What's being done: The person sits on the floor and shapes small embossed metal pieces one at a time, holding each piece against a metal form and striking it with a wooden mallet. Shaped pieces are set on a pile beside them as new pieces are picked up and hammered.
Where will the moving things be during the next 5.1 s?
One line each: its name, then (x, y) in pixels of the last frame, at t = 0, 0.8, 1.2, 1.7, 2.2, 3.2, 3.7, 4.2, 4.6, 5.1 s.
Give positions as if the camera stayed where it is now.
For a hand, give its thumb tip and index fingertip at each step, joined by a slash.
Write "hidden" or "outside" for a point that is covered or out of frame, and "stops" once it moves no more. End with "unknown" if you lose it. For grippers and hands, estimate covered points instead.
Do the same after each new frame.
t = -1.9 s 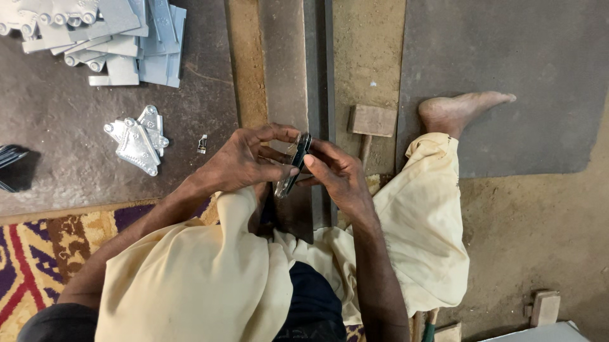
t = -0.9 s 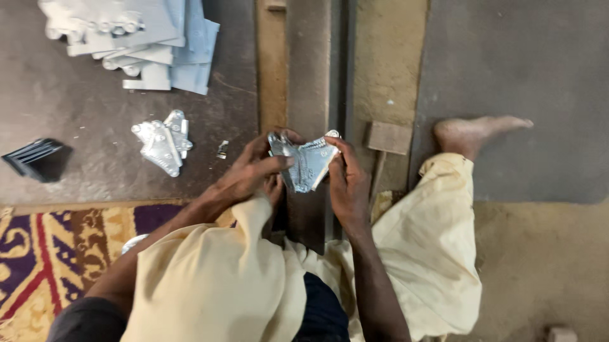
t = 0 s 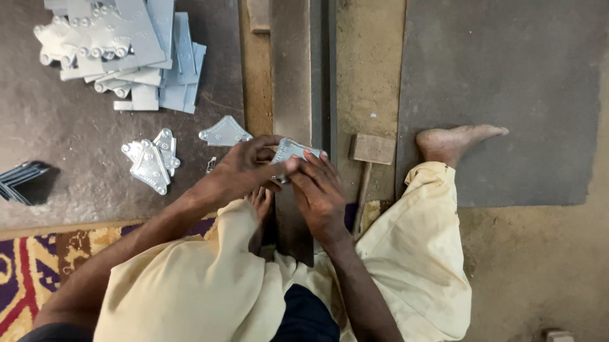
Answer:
wooden mallet: (372, 150) (377, 152) (380, 146) (384, 95) (339, 49) (360, 88) (579, 30) (469, 71) (367, 87) (361, 61)
triangular embossed metal piece: (296, 155) (318, 85) (323, 83) (320, 88) stops
left hand: (281, 160)/(280, 147) (303, 82)/(301, 84) (301, 82)/(302, 84) (302, 84)/(301, 89) (302, 83)/(301, 86) (300, 84)/(296, 91) (301, 87)/(300, 89) stops
right hand: (295, 178)/(293, 168) (363, 201)/(371, 204) (371, 191)/(362, 209) (371, 174)/(358, 192) (354, 142)/(351, 154) (354, 173)/(349, 185) (432, 180)/(403, 178) (380, 167)/(369, 173) (362, 176)/(359, 187) (357, 147)/(353, 160)

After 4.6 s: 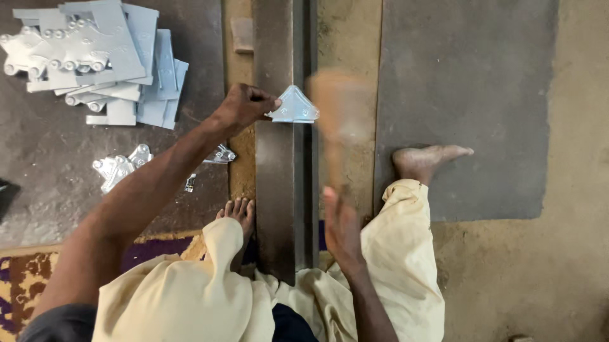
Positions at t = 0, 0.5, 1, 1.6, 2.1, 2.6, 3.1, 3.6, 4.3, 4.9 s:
wooden mallet: (341, 106) (334, 81) (460, 107) (399, 111) (346, 78) (355, 117) (370, 141) (393, 132) (355, 101) (425, 101)
triangular embossed metal piece: (293, 106) (293, 106) (296, 106) (295, 108) (292, 108) (290, 108) (313, 113) (289, 106) stops
left hand: (279, 99)/(278, 102) (279, 101)/(276, 105) (285, 104)/(274, 113) (286, 107)/(278, 115) (284, 107)/(275, 115) (280, 105)/(274, 110) (293, 123)/(315, 124) (279, 101)/(274, 108) stops
right hand: (337, 192)/(334, 202) (331, 164)/(328, 176) (392, 197)/(366, 204) (355, 178)/(337, 187) (345, 157)/(330, 172) (334, 189)/(328, 210) (349, 208)/(338, 226) (369, 209)/(348, 221) (341, 179)/(330, 194) (372, 183)/(351, 194)

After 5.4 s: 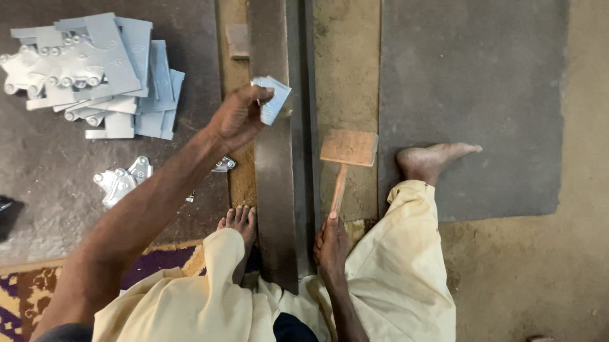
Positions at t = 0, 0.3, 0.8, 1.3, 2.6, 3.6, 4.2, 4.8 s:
wooden mallet: (348, 148) (356, 159) (547, 118) (360, 111) (363, 164) (362, 163) (358, 124) (333, 75)
triangular embossed metal piece: (272, 99) (279, 121) (289, 116) (290, 115) (53, 168) stops
triangular embossed metal piece: (225, 164) (225, 164) (225, 164) (225, 164) (225, 164) (289, 117) stops
left hand: (271, 94)/(277, 89) (294, 125)/(284, 92) (277, 115)/(273, 120) (278, 114)/(274, 119) (164, 167)/(139, 139) (269, 117)/(269, 113) stops
right hand: (336, 215)/(325, 233) (341, 223)/(330, 241) (434, 217)/(398, 212) (334, 188)/(330, 216) (337, 218)/(338, 235) (352, 213)/(343, 227) (344, 201)/(331, 216) (322, 176)/(321, 185)

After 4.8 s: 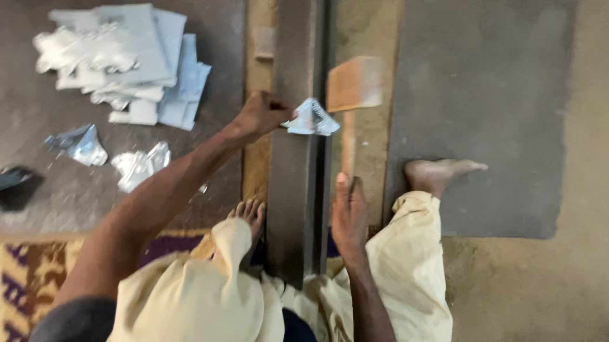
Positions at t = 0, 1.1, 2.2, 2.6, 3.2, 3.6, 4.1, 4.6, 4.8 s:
wooden mallet: (355, 85) (363, 108) (362, 184) (362, 184) (362, 184) (363, 180) (421, 141) (404, 98) (547, 138)
triangular embossed metal piece: (311, 119) (310, 119) (307, 131) (308, 141) (303, 130) (303, 118) (304, 121) stops
left hand: (294, 115)/(290, 113) (290, 117)/(287, 120) (301, 129)/(291, 132) (302, 134)/(292, 138) (303, 127)/(294, 130) (300, 114)/(293, 118) (299, 117)/(294, 120) stops
right hand: (339, 177)/(335, 187) (351, 194)/(345, 213) (338, 132)/(339, 128) (314, 127)/(317, 137) (344, 189)/(355, 198) (353, 222)/(350, 227) (356, 198)/(341, 214) (406, 184)/(384, 195) (418, 193)/(387, 200)

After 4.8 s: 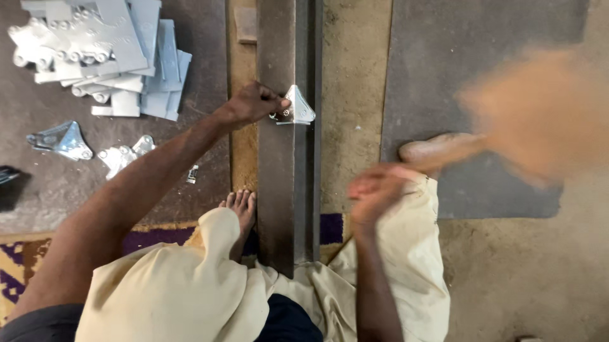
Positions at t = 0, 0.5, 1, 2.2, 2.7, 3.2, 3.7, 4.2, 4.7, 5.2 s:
wooden mallet: (538, 114) (365, 140) (372, 138) (351, 147) (351, 158) stops
triangular embossed metal piece: (62, 141) (62, 141) (62, 141) (62, 141) (62, 141) (62, 141) (62, 141) (62, 141) (62, 141) (14, 109)
triangular embossed metal piece: (295, 106) (310, 109) (291, 97) (198, 106) (178, 160) outside outside outside outside outside
left hand: (288, 104)/(283, 108) (292, 120)/(325, 104) (293, 96)/(281, 99) (229, 137)/(221, 126) (206, 142)/(198, 137) (43, 143)/(37, 150) (23, 143)/(25, 136) (62, 149)/(58, 152) (41, 142)/(10, 136) (0, 124)/outside
right hand: (405, 176)/(374, 184) (346, 200)/(336, 218) (355, 202)/(340, 221) (339, 198)/(334, 221) (329, 210)/(327, 230) stops

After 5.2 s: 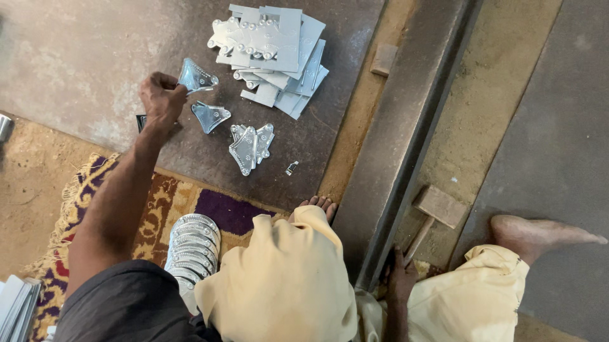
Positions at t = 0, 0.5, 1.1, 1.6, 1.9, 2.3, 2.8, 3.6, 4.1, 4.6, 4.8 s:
triangular embossed metal piece: (195, 78) (214, 119) (214, 144) (201, 109) (210, 101) stops
triangular embossed metal piece: (244, 150) (244, 150) (244, 150) (244, 150) (244, 150) (254, 132) (253, 132) (248, 141) (250, 135) (242, 130) (290, 130)
left hand: (181, 85)/(175, 79) (213, 133)/(209, 130) (212, 146)/(192, 129) (209, 112)/(196, 106) (224, 110)/(205, 90) (248, 147)/(236, 116) (242, 136)/(238, 120) (249, 156)/(222, 134) (255, 146)/(228, 122) (249, 135)/(238, 115) (282, 129)/(276, 109)

